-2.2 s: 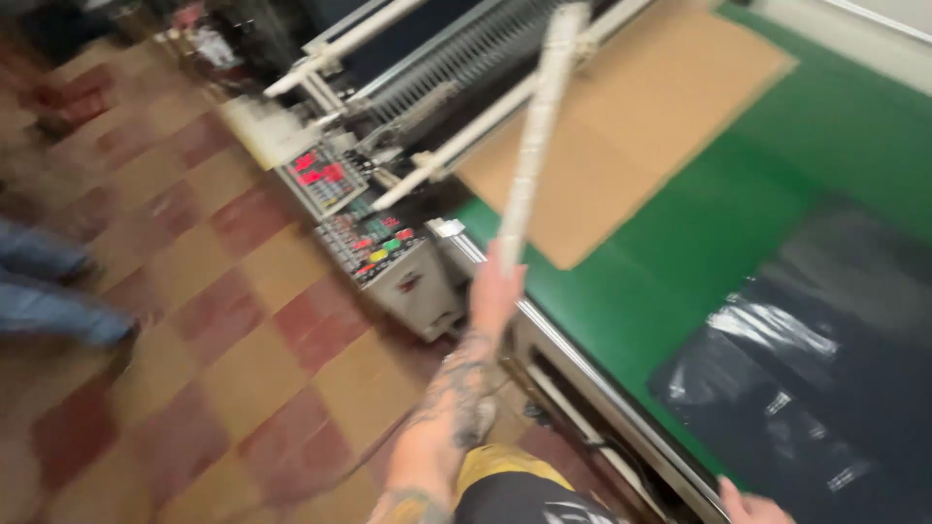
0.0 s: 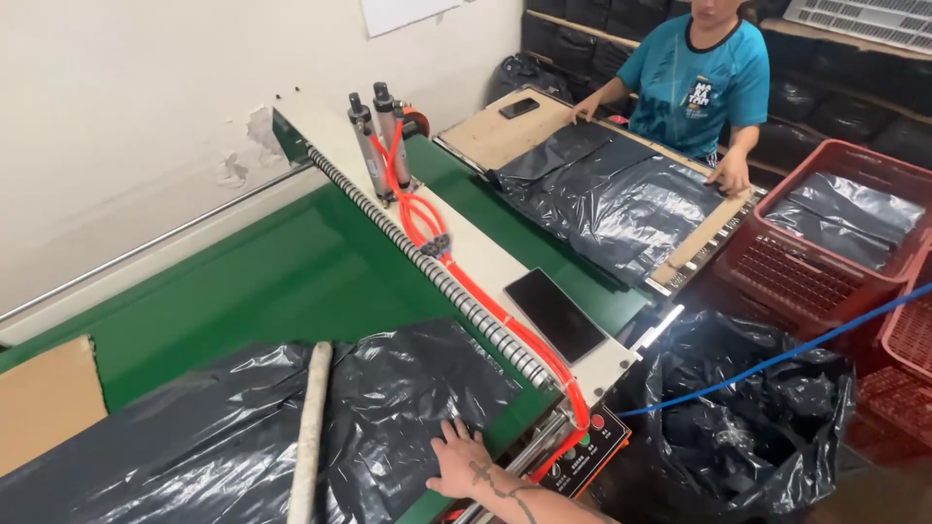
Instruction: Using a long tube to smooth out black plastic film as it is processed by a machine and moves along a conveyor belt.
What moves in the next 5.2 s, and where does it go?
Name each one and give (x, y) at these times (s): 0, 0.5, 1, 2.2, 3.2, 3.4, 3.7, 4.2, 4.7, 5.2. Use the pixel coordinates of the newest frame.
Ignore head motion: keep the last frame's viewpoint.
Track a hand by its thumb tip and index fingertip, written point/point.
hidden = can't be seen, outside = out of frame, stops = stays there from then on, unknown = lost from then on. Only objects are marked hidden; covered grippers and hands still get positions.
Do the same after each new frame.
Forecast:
long white tube: hidden hidden hidden (291, 523) outside (411, 442) (356, 459) outside outside (381, 441)
black plastic film sheets: (277, 444) (266, 453) (237, 506) outside (213, 520) (219, 509) (219, 509) (267, 477) (233, 506) (212, 515)
right hand: (427, 483)/(435, 447) (426, 474)/(431, 443) (496, 356)/(537, 307) (431, 487)/(435, 467) (419, 486)/(424, 461) (428, 485)/(431, 459) (409, 481)/(436, 482) (419, 490)/(429, 455) (422, 489)/(426, 460) (423, 487)/(432, 463)

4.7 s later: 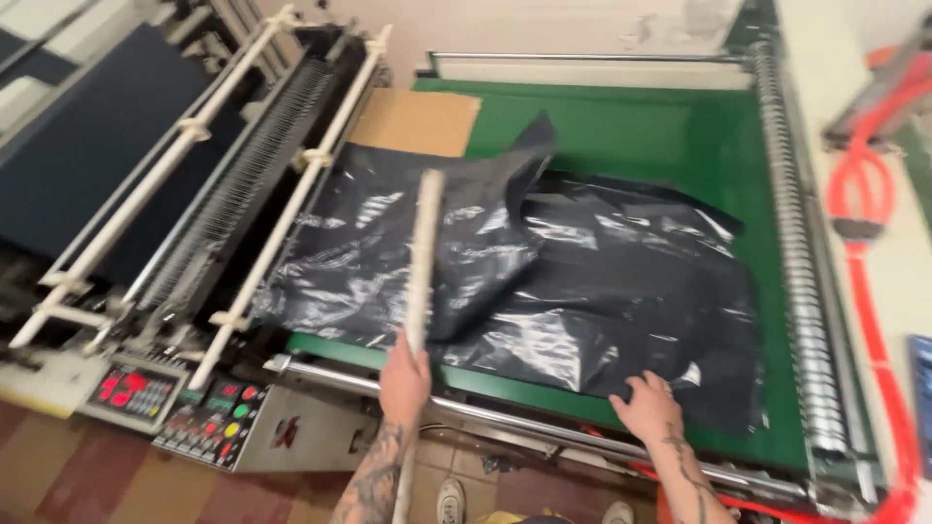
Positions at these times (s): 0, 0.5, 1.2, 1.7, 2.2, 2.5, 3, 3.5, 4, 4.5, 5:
long white tube: (418, 306) (635, 336) (306, 295) (433, 319) (632, 326) (488, 295) (306, 300) (501, 307) (635, 359) (408, 297) (388, 279)
black plastic film sheets: (502, 277) (494, 270) (494, 272) (508, 271) (520, 267) (540, 280) (554, 285) (522, 273) (514, 270) (532, 265) (520, 267)
left hand: (422, 354)/(400, 330) (601, 401)/(594, 361) (355, 352)/(321, 349) (438, 360)/(419, 335) (586, 398)/(580, 360) (476, 366)/(459, 335) (341, 344)/(307, 336) (487, 371)/(472, 339) (579, 411)/(579, 374) (428, 330)/(411, 305) (415, 352)/(399, 326)
right hand: (613, 396)/(630, 382) (618, 396)/(635, 388) (614, 399)/(635, 381) (616, 396)/(632, 389) (611, 388)/(630, 409) (611, 390)/(634, 376) unknown

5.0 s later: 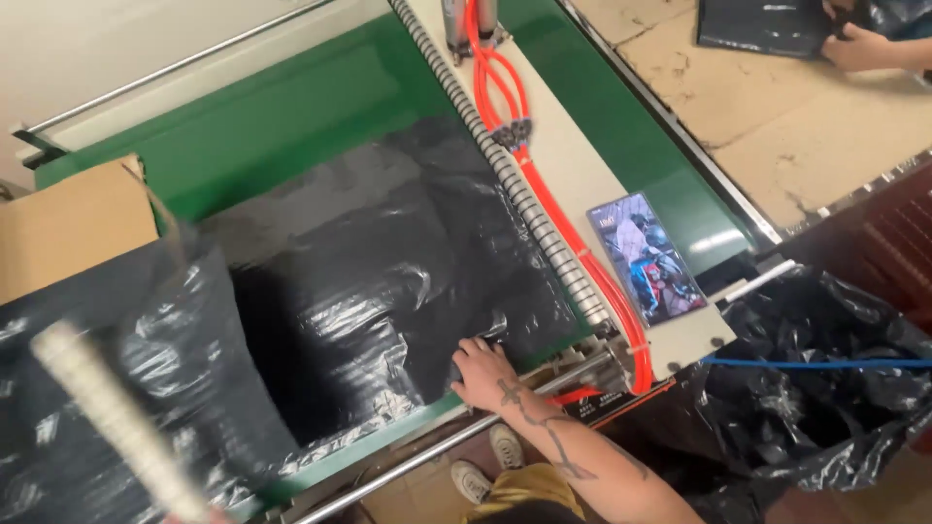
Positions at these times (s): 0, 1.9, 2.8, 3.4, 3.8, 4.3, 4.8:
long white tube: (146, 454) (343, 401) (209, 419) (169, 473) (441, 330) (233, 407) (314, 382)
black plastic film sheets: (291, 327) (292, 319) (296, 328) (285, 319) (278, 337) stops
left hand: (242, 492)/(203, 485) (389, 434)/(357, 408) (308, 468)/(270, 451) (318, 470)/(278, 452) (428, 420)/(408, 385) (279, 481)/(236, 468) unknown
right hand: (454, 384)/(459, 361) (459, 372)/(469, 355) (444, 391)/(446, 380) (453, 380)/(461, 356) (453, 380)/(472, 371) (566, 357)/(585, 343) (607, 364)/(640, 319)

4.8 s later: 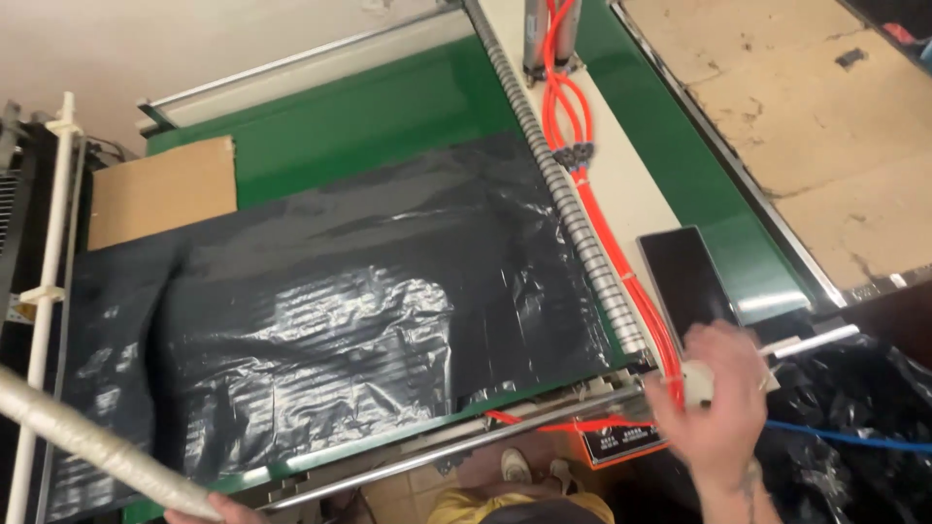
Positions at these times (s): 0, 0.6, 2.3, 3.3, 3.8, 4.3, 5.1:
long white tube: (354, 361) (458, 348) hidden hidden hidden (310, 399) (370, 346)
black plastic film sheets: (328, 313) (343, 316) (803, 170) stops
black plastic film sheets: hidden hidden hidden hidden hidden (222, 307) (319, 316)
right hand: (648, 381)/(688, 343) (499, 387)/(511, 370) (498, 412)/(535, 427) (496, 413)/(534, 431) (511, 395)/(509, 392) (496, 397)/(501, 398) (496, 394)/(510, 359)

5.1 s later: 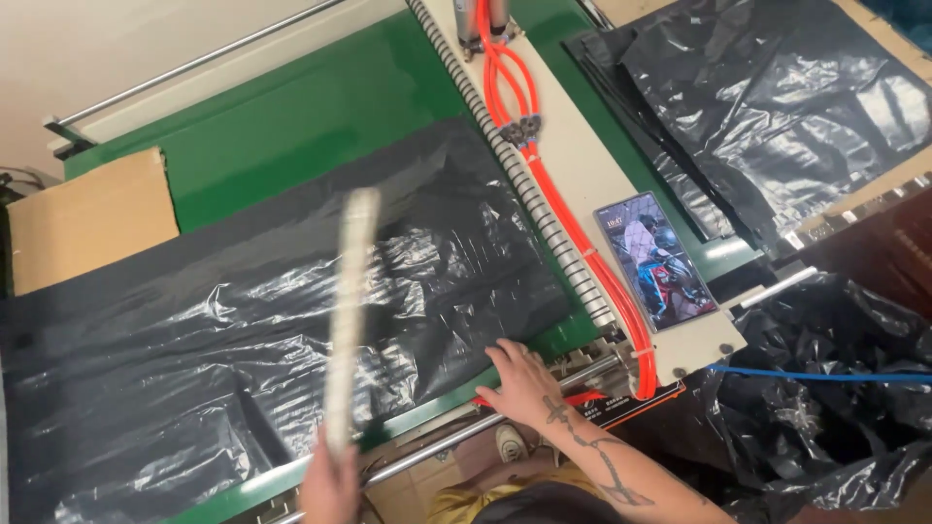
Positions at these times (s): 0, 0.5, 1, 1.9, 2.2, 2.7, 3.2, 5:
long white tube: (344, 357) (141, 480) outside (388, 349) (439, 350) (124, 465) (115, 490) (226, 423)
black plastic film sheets: (284, 335) (319, 333) (341, 330) (277, 352) (252, 370) (215, 383) (262, 354) (258, 330)
left hand: (351, 449)/(321, 423) (208, 514)/outside outside (403, 424)/(376, 398) (431, 426)/(415, 391) outside (184, 522)/outside (284, 453)/(252, 446)
right hand: (479, 389)/(488, 350) (462, 390)/(470, 361) (457, 396)/(470, 363) (521, 398)/(530, 402) (609, 319)/(659, 284) (494, 393)/(507, 364) (465, 380)/(473, 349) (465, 383)/(473, 355)

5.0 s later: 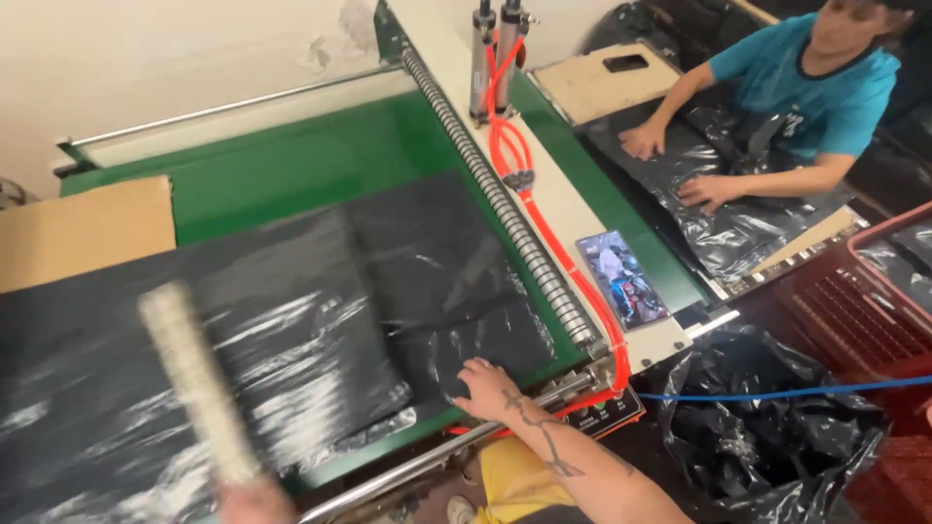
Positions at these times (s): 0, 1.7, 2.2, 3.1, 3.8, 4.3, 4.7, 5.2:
long white tube: (221, 429) (295, 449) (433, 362) outside (409, 368) outside outside (368, 360)
black plastic film sheets: (262, 342) (267, 351) (259, 363) (308, 360) (258, 387) (232, 415) (232, 415) (208, 406)
left hand: (278, 463)/(242, 458) (343, 463)/(310, 450) (419, 439)/(402, 405) outside (406, 435)/(393, 401) outside outside (394, 440)/(362, 421)
right hand: (455, 402)/(461, 378) (455, 405)/(463, 384) (455, 398)/(468, 395) (451, 400)/(462, 385) (457, 377)/(463, 366) unknown

